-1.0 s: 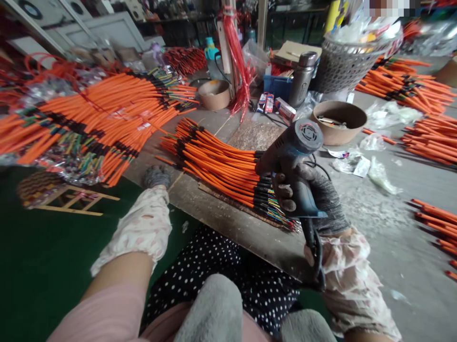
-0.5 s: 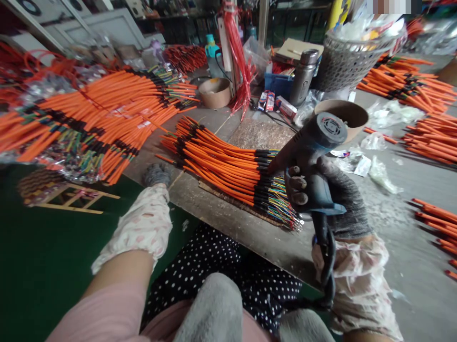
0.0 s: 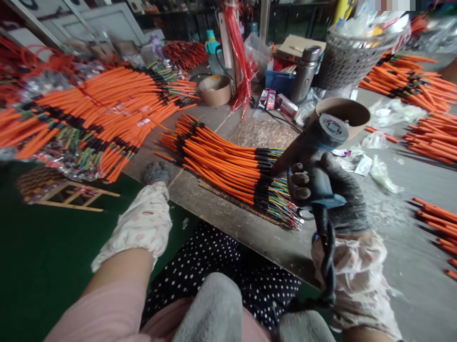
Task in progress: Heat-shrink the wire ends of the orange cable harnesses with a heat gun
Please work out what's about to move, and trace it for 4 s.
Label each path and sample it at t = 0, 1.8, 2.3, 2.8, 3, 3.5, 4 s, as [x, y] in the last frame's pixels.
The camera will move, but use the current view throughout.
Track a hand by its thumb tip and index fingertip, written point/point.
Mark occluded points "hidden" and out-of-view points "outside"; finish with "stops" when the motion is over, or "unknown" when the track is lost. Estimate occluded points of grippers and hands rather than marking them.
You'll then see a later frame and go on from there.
dark heat gun: [313, 147] [314, 149] [314, 145] [313, 152] [309, 165] [298, 184] [293, 184]
bundle of orange cable harnesses: [224, 165] [224, 165] [224, 165] [224, 165] [220, 162] [215, 157] [214, 158]
right hand: [323, 155]/[317, 158] [321, 156]/[315, 162] [321, 157]/[312, 161] [318, 169]/[304, 170] [305, 190]/[294, 187] [288, 210]/[282, 197] [283, 210]/[281, 201]

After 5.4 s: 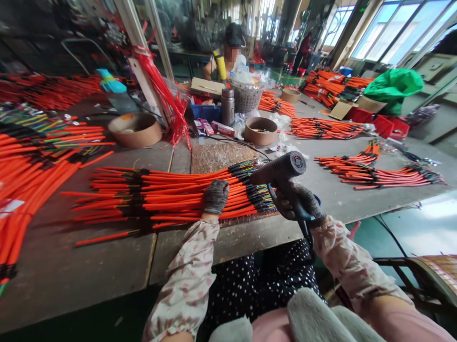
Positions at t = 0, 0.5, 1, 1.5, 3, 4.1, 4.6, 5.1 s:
dark heat gun: [281, 170] [279, 170] [320, 148] [310, 152] [307, 150] [307, 150] [311, 153] [297, 163]
left hand: [226, 185]/[227, 184] [225, 184]/[225, 184] [228, 187]/[228, 186] [228, 188]/[229, 188] [236, 187]/[236, 188] [236, 186]/[234, 187] [236, 186]/[238, 185] [233, 182]/[233, 180]
right hand: [290, 186]/[280, 188] [293, 185]/[278, 189] [313, 169]/[323, 157] [290, 177]/[290, 169] [243, 185]/[244, 184] [256, 179]/[252, 176] [307, 174]/[310, 167] [303, 176]/[295, 174]

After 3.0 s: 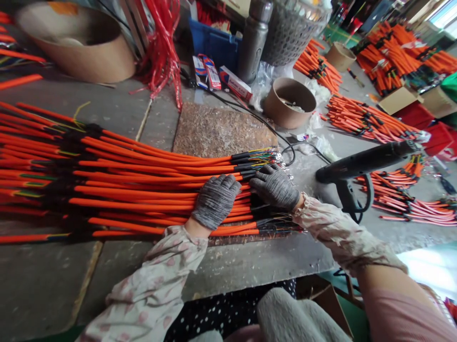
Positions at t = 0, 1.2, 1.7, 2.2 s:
dark heat gun: [361, 164] [361, 164] [357, 165] [394, 225]
left hand: [237, 189]/[237, 187] [237, 187]/[234, 184] [238, 186]/[241, 183] [235, 182]/[236, 177]
right hand: [248, 189]/[250, 185] [267, 183]/[263, 176] [336, 190]/[342, 181] [384, 247]/[353, 221]

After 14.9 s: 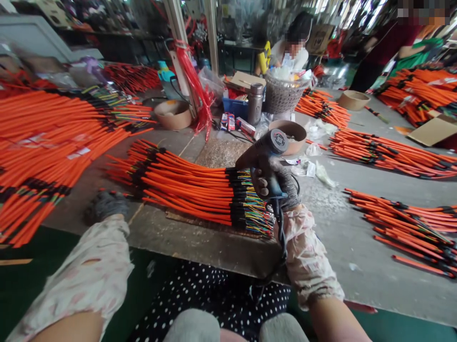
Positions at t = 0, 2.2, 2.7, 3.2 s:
dark heat gun: [263, 152] [265, 151] [253, 156] [263, 151]

